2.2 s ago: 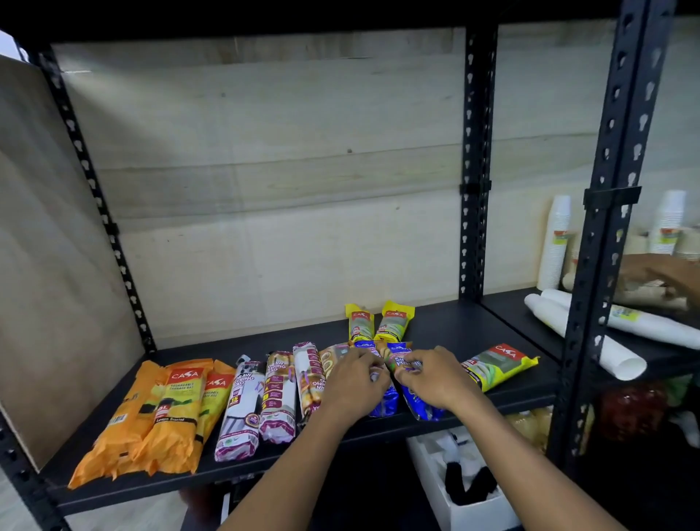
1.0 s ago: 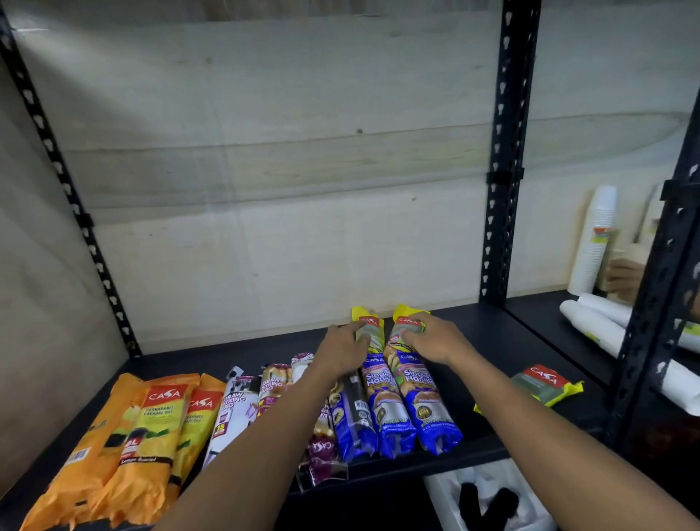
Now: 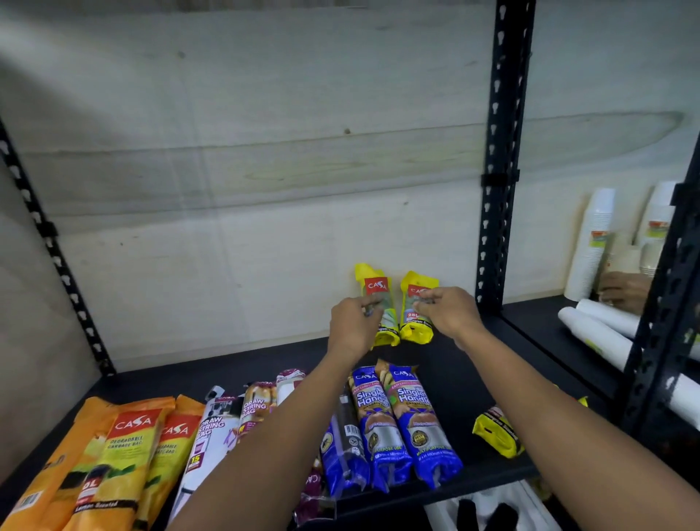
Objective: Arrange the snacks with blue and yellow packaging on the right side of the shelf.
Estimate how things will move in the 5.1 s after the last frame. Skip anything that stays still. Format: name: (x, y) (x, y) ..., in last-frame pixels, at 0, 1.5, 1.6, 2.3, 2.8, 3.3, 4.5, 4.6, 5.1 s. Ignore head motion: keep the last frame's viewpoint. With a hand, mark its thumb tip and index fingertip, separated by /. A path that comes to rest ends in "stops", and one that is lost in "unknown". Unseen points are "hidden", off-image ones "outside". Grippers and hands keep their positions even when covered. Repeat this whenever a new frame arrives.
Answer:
yellow CASA packet: (378, 304) (441, 388) (442, 390) (441, 398) (433, 371) (429, 373) (433, 387) (436, 388) (437, 393)
yellow CASA packet: (417, 307) (476, 377) (476, 377) (476, 377) (476, 377) (476, 381) (494, 403) stops
yellow CASA packet: (503, 427) (516, 448) (519, 443) (526, 395) (516, 388) (509, 368) (543, 408) (542, 404) (533, 400)
left hand: (381, 306)/(383, 296) (456, 388)/(448, 379) (455, 398)/(443, 385) (414, 460)/(408, 433) (465, 420)/(452, 378) (458, 417)/(447, 389) (480, 460)/(498, 393) (472, 457)/(504, 398) (468, 459)/(500, 401)
right hand: (415, 305)/(421, 297) (491, 403)/(512, 377) (493, 420)/(523, 393) (526, 431)/(511, 384) (487, 417)/(490, 351) (485, 422)/(472, 367) (543, 475)/(523, 367) (560, 467)/(528, 382) (553, 446)/(518, 395)

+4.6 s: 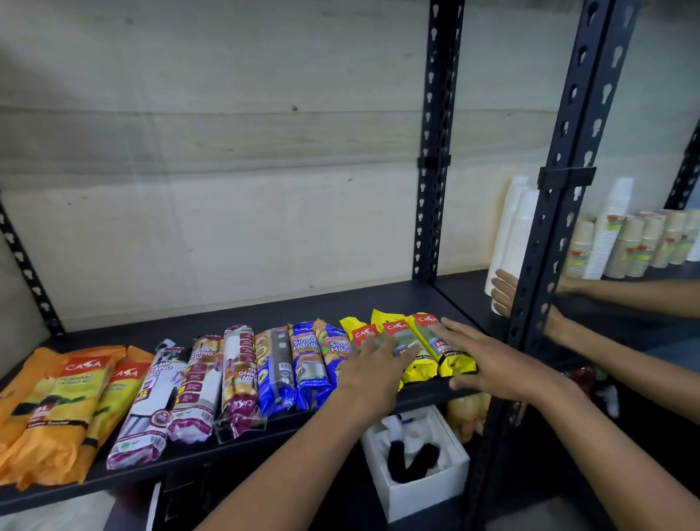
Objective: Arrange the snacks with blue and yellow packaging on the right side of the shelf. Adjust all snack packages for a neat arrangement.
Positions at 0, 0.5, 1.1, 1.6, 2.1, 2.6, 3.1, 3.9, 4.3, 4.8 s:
yellow CASA packet: (362, 335) (364, 340) (361, 337) (363, 351) stops
blue snack packet: (276, 370) (276, 370) (276, 370) (276, 370) (258, 356) (256, 357) (259, 359) (256, 372) (254, 378) (258, 383)
blue snack packet: (335, 348) (335, 348) (335, 348) (328, 372) (327, 361) (329, 356) (332, 361) (329, 355) stops
left hand: (384, 387)/(414, 340) (383, 389)/(411, 344) (400, 394)/(402, 343) (322, 417)/(314, 352) (304, 400)/(309, 362) (313, 415)/(321, 368) (292, 409)/(293, 359) (278, 392)/(265, 377) (274, 392)/(254, 398) (287, 435)/(289, 375)
right hand: (450, 390)/(431, 326) (449, 376)/(423, 337) (435, 383)/(411, 333) (341, 420)/(333, 359) (343, 421)/(332, 373) (350, 415)/(330, 362) (351, 415)/(334, 368) (311, 410)/(306, 369) (312, 416)/(308, 375) (314, 411)/(306, 374)

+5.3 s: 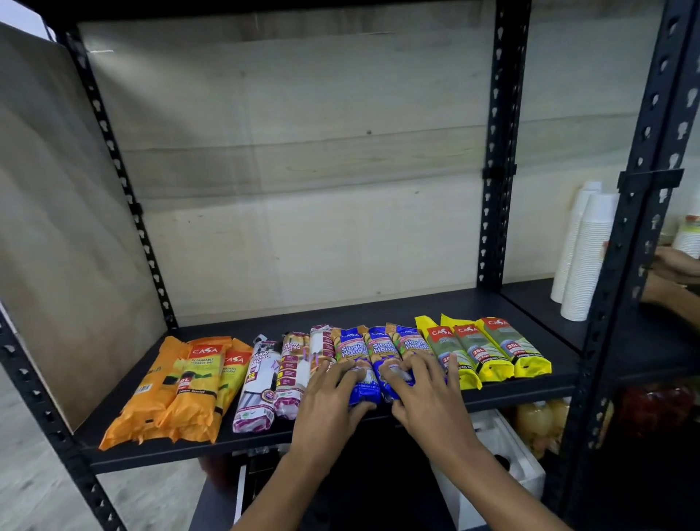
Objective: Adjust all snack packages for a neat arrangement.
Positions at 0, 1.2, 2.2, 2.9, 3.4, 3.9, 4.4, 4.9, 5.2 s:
blue snack packet: (355, 363) (328, 363) stops
blue snack packet: (385, 359) (369, 367) stops
blue snack packet: (413, 347) (416, 363) stops
white and purple packet: (322, 348) (308, 357) (289, 337) (316, 345) (319, 370) (307, 359) (305, 370) (315, 374) (319, 377)
white and purple packet: (293, 374) (292, 364) (276, 369) (288, 377) (289, 377) (290, 365) (286, 367) (289, 372) (290, 379)
left hand: (372, 409)/(361, 375) (292, 419)/(297, 385) (286, 387)/(277, 361) (296, 420)/(293, 388) (296, 422)/(294, 390) (302, 432)/(295, 398) (300, 407)/(293, 378) (302, 405)/(292, 400) (289, 438)/(291, 395)
right hand: (400, 411)/(392, 376) (329, 411)/(305, 373) (299, 291)/(305, 301) (319, 294)/(330, 296) (310, 325)/(326, 307) (314, 418)/(298, 391) (310, 403)/(312, 367) (323, 392)/(335, 388) (318, 428)/(320, 368)

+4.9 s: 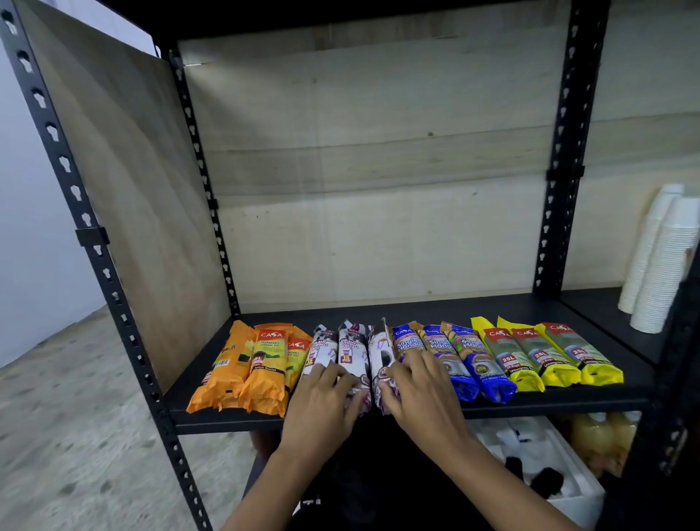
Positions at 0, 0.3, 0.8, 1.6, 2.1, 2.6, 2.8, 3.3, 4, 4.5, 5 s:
white and purple packet: (382, 361) (385, 365) (381, 364) (382, 364) (383, 364) (381, 355) (381, 354) (383, 394) stops
white and purple packet: (353, 359) (352, 366) (350, 363) (353, 362) (354, 362) (353, 358) (353, 358) (353, 395) stops
large orange packet: (222, 367) (222, 367) (222, 367) (222, 367) (222, 367) (222, 367) (222, 367) (222, 367) (232, 354) (278, 334) (348, 342)
large orange CASA packet: (266, 367) (266, 367) (266, 367) (266, 367) (266, 367) (266, 367) (266, 367) (266, 367) (266, 364) (313, 330) (381, 341)
left hand: (367, 390)/(355, 385) (352, 420)/(354, 381) (361, 413)/(349, 366) (369, 407)/(358, 364) (364, 405)/(355, 366) (353, 407)/(355, 368) (351, 409)/(353, 368) (301, 398)/(309, 363) (236, 390)/(243, 355) (284, 369)/(289, 339) (349, 375)/(356, 347)
right hand: (386, 380)/(396, 377) (381, 414)/(382, 357) (371, 415)/(377, 356) (404, 414)/(386, 346) (402, 409)/(379, 354) (381, 400)/(361, 363) (380, 399)/(364, 359) (326, 395)/(327, 345) (260, 385)/(265, 358) (311, 362)/(314, 338) (373, 366)/(374, 341)

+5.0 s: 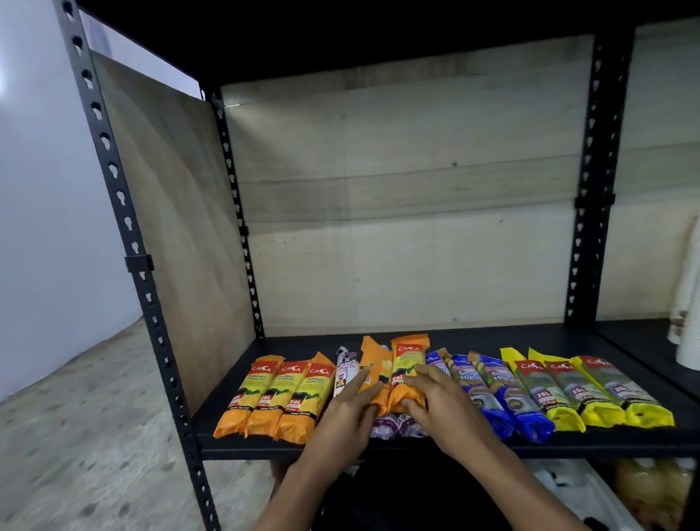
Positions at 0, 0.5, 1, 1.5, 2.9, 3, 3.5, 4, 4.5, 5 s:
large orange packet: (374, 370) (370, 379) (367, 379) (367, 379) (367, 379) (367, 379) (371, 374) (370, 365) (319, 354) (267, 377)
large orange CASA packet: (408, 370) (408, 372) (408, 379) (408, 379) (408, 379) (408, 379) (407, 368) (410, 369) (373, 361) (305, 381)
small orange CASA packet: (248, 395) (248, 395) (248, 395) (249, 382) (257, 383) (256, 382) (257, 395) (257, 395) (257, 395) hidden
small orange CASA packet: (307, 399) (307, 399) (307, 399) (302, 391) (316, 378) (316, 377) (325, 369) stops
left hand: (376, 405)/(383, 376) (366, 413)/(368, 377) (266, 415)/(269, 380) (289, 423)/(287, 392) (277, 436)/(276, 398) (283, 436)/(280, 394) (388, 429)/(386, 372) (380, 399)/(384, 381) (328, 384)/(325, 359) (265, 393)/(264, 379)
right hand: (401, 397)/(401, 370) (390, 405)/(398, 345) (284, 439)/(289, 389) (310, 426)/(308, 394) (280, 434)/(282, 387) (278, 424)/(281, 378) (394, 420)/(387, 356) (413, 413)/(393, 367) (371, 397)/(362, 361) (299, 417)/(292, 381)

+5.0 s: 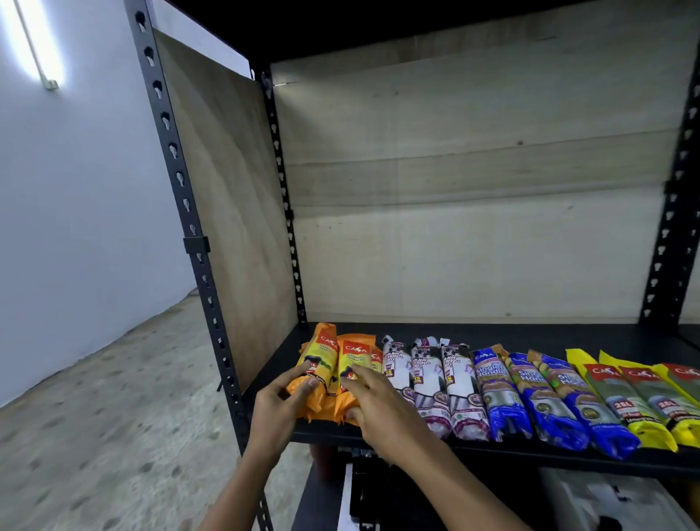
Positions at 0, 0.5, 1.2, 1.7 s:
left hand: (315, 380)/(313, 365) (320, 400)/(304, 361) stops
right hand: (348, 407)/(341, 369) (334, 414)/(338, 357) stops

